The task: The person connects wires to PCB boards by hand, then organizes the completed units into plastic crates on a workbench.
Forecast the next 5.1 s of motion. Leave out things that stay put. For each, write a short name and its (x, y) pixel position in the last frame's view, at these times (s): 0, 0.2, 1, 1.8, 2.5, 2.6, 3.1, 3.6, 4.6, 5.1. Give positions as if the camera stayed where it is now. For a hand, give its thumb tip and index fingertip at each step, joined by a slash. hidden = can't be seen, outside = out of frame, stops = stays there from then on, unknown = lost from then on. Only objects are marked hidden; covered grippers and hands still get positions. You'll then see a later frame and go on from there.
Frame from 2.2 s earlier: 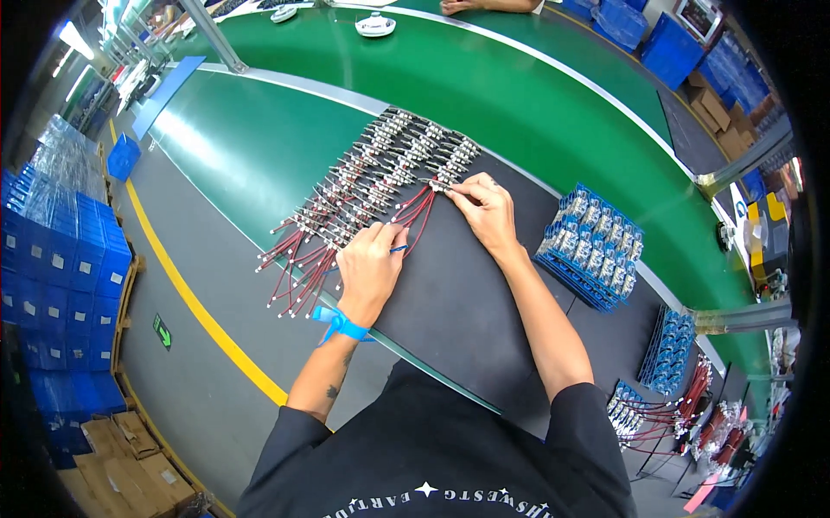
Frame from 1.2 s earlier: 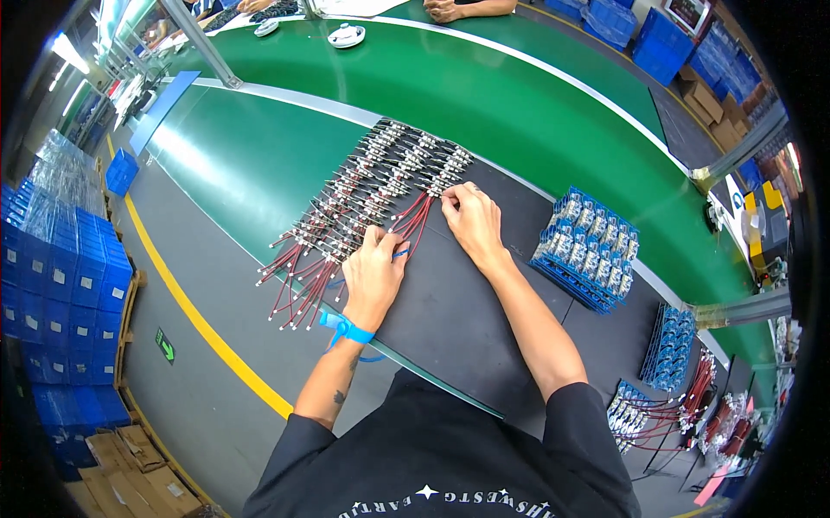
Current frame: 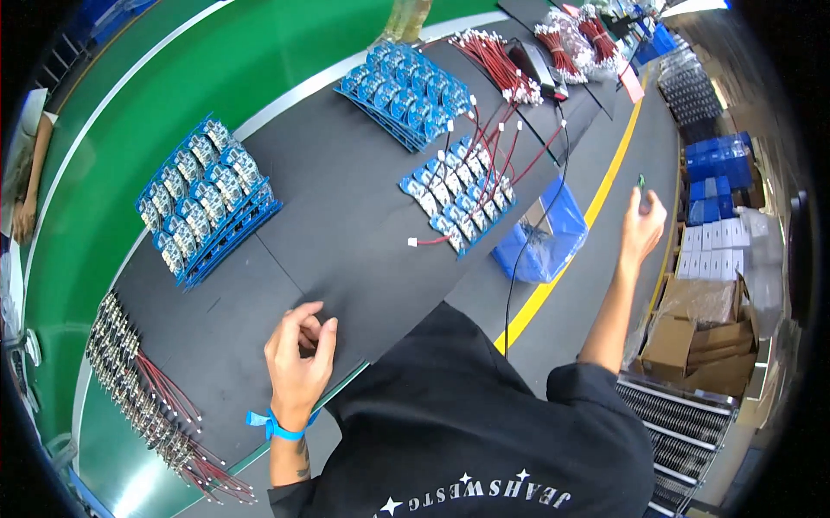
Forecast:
blue circuit board panel section with edge rail: (444, 175) (444, 175) (375, 241) (297, 297) (237, 341) (226, 338) (229, 408) (257, 445) (267, 430) (267, 441)
blue circuit board panel section with red wires: (472, 214) (472, 214) (408, 233) (274, 315) (262, 353) stops
small circuit board with red wire: hidden hidden hidden hidden hidden hidden (178, 422) (198, 456) (201, 391) (141, 351)
left hand: (330, 325)/(318, 310) (328, 316)/(326, 310) (293, 302)/(279, 267) (245, 323)/(268, 299) (198, 383)/(206, 362) (199, 385)/(203, 368) (199, 445)/(208, 429) (218, 481)/(227, 456) (207, 449)/(230, 443) (223, 474)/(240, 464)
right hand: (638, 190)/(648, 193) (509, 186)/(522, 181) (449, 162)/(440, 179) (313, 212)/(299, 239) (382, 158)/(386, 153) (413, 107)/(409, 106) (178, 413)/(176, 400) (195, 440)/(198, 439) (197, 381)/(202, 381) (142, 351)/(137, 342)

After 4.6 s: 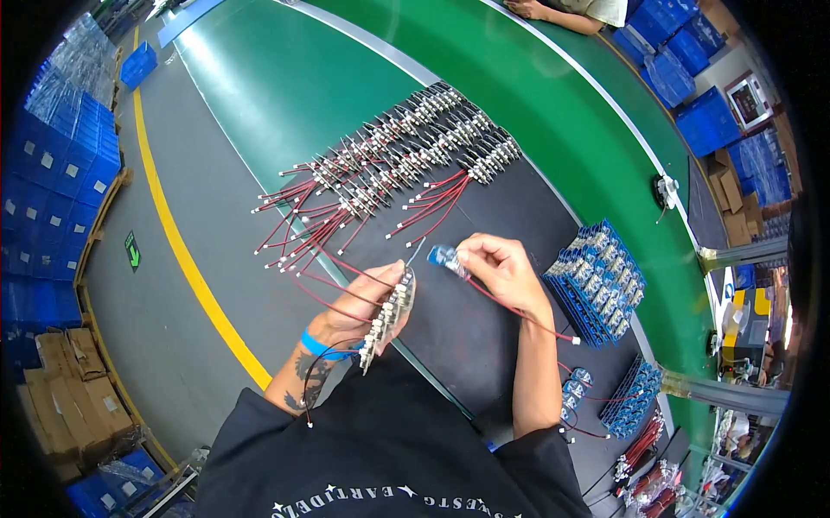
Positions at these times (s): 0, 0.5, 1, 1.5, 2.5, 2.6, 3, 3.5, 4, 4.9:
blue circuit board panel section with edge rail: (388, 317) (369, 310) (401, 302) (389, 326) (404, 305) (393, 318) (333, 290) (393, 305) (372, 328) (383, 300)
small circuit board with red wire: (447, 260) (469, 179) (469, 183) hidden hidden hidden hidden hidden hidden hidden
small circuit board with red wire: hidden (387, 284) (420, 277) (427, 276) (470, 192) hidden hidden hidden hidden hidden
small circuit board with red wire: hidden hidden hidden hidden (429, 284) (427, 285) (454, 209) (460, 197) hidden hidden
small circuit board with red wire: hidden hidden hidden hidden hidden hidden hidden (406, 292) (419, 288) (454, 203)
left hand: (400, 264)/(412, 299) (353, 266)/(362, 289) (386, 264)/(397, 285) (394, 274)/(404, 302) (395, 280)/(407, 288) (389, 273)/(404, 286) (319, 248)/(336, 267) (385, 273)/(396, 278) (372, 281)/(383, 314) (382, 278)/(400, 290)
right hand: (461, 259)/(456, 262) (472, 183)/(479, 177) (467, 197)/(472, 190) (437, 284)/(430, 276) (438, 282)/(433, 276) (435, 283)/(428, 275) (463, 213)/(464, 208) (420, 301)/(415, 290) (429, 289)/(422, 284) (418, 286)/(415, 282)

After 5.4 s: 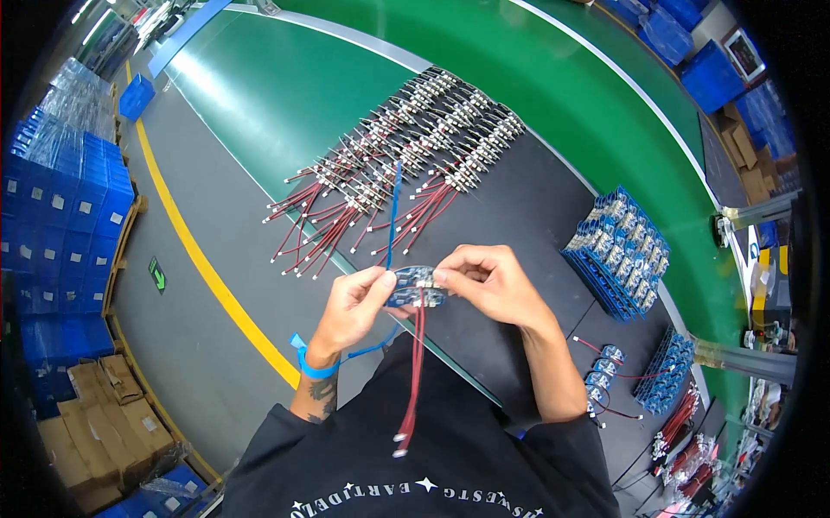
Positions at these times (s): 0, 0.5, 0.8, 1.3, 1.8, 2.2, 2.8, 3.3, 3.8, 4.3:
blue circuit board panel section with edge rail: (399, 285) (393, 288) (387, 293) (398, 296) (388, 288) (374, 274) (282, 302) (288, 248) (306, 239) (357, 222)
small circuit board with red wire: (416, 277) (413, 279) (408, 285) (425, 296) (416, 295) (422, 282) (436, 236) (448, 188) (451, 193) hidden
small circuit board with red wire: (415, 298) (407, 306) (402, 314) (422, 321) (414, 320) (408, 318) (292, 315) (340, 319) (359, 316) (414, 293)
left hand: (389, 274)/(409, 282) (374, 271)/(404, 296) (361, 275)/(393, 322) (394, 293)/(399, 309) (375, 281)/(383, 300) (370, 286)/(370, 309) (256, 288)/(282, 310) (284, 289)/(308, 314) (307, 286)/(327, 312) (383, 270)/(377, 293)
right hand: (438, 277)/(436, 279) (435, 280)/(427, 280) (433, 287)/(424, 284) (445, 295)/(438, 295) (437, 293)/(423, 294) (445, 283)/(434, 280) (455, 243)/(453, 240) (454, 198)/(459, 195) (468, 200)/(472, 196) (442, 275)/(425, 278)

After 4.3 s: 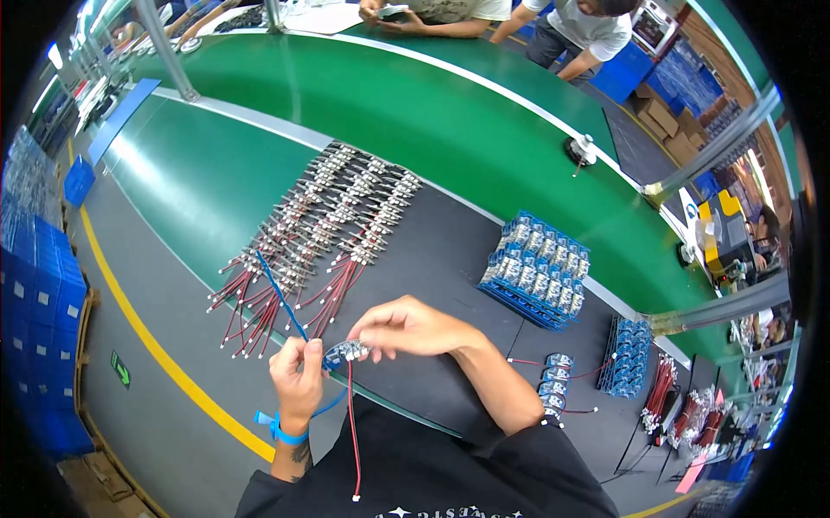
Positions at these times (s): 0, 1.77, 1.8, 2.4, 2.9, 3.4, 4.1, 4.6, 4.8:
blue circuit board panel section with edge rail: (284, 300) (307, 331) (306, 333) (307, 322) (306, 332) (312, 317) (309, 334) (270, 337) (220, 343)
small circuit board with red wire: (345, 354) (355, 373) (354, 374) (357, 364) (354, 377) (361, 359) (367, 381) (367, 323) (354, 279)
left hand: (314, 338)/(315, 360) (319, 376)/(335, 398) (318, 375)/(334, 398) (334, 364)/(343, 392) (321, 375)/(343, 400) (340, 358)/(349, 384) (344, 387)/(360, 408) (314, 364)/(332, 383) (264, 359)/(288, 381)
right hand: (363, 334)/(351, 339) (364, 364)/(364, 375) (364, 364)/(364, 375) (367, 353)/(368, 358) (368, 366)/(366, 372) (371, 356)/(373, 360) (378, 369)/(376, 373) (381, 316)/(380, 318) (366, 290)/(369, 288)

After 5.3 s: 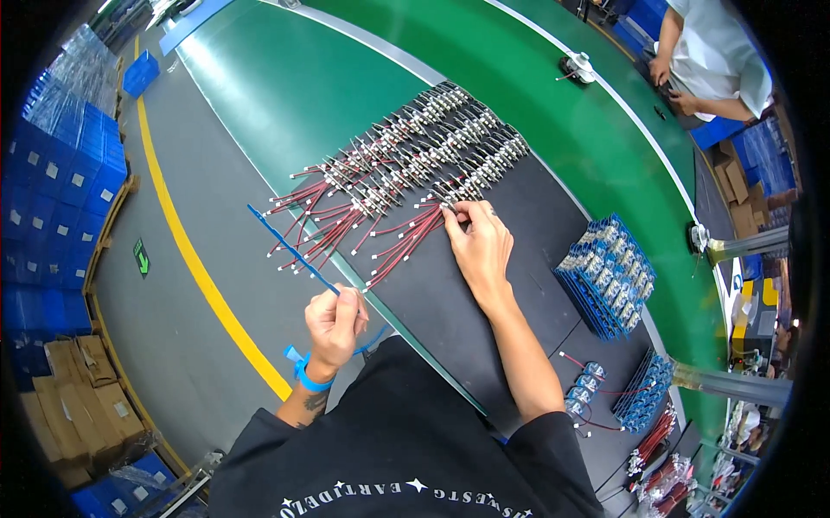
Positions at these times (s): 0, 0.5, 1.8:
left hand: (346, 289)/(356, 319) (352, 291)/(360, 320) (499, 332)/(481, 353)
right hand: (451, 213)/(459, 213) (463, 213)/(468, 213) outside

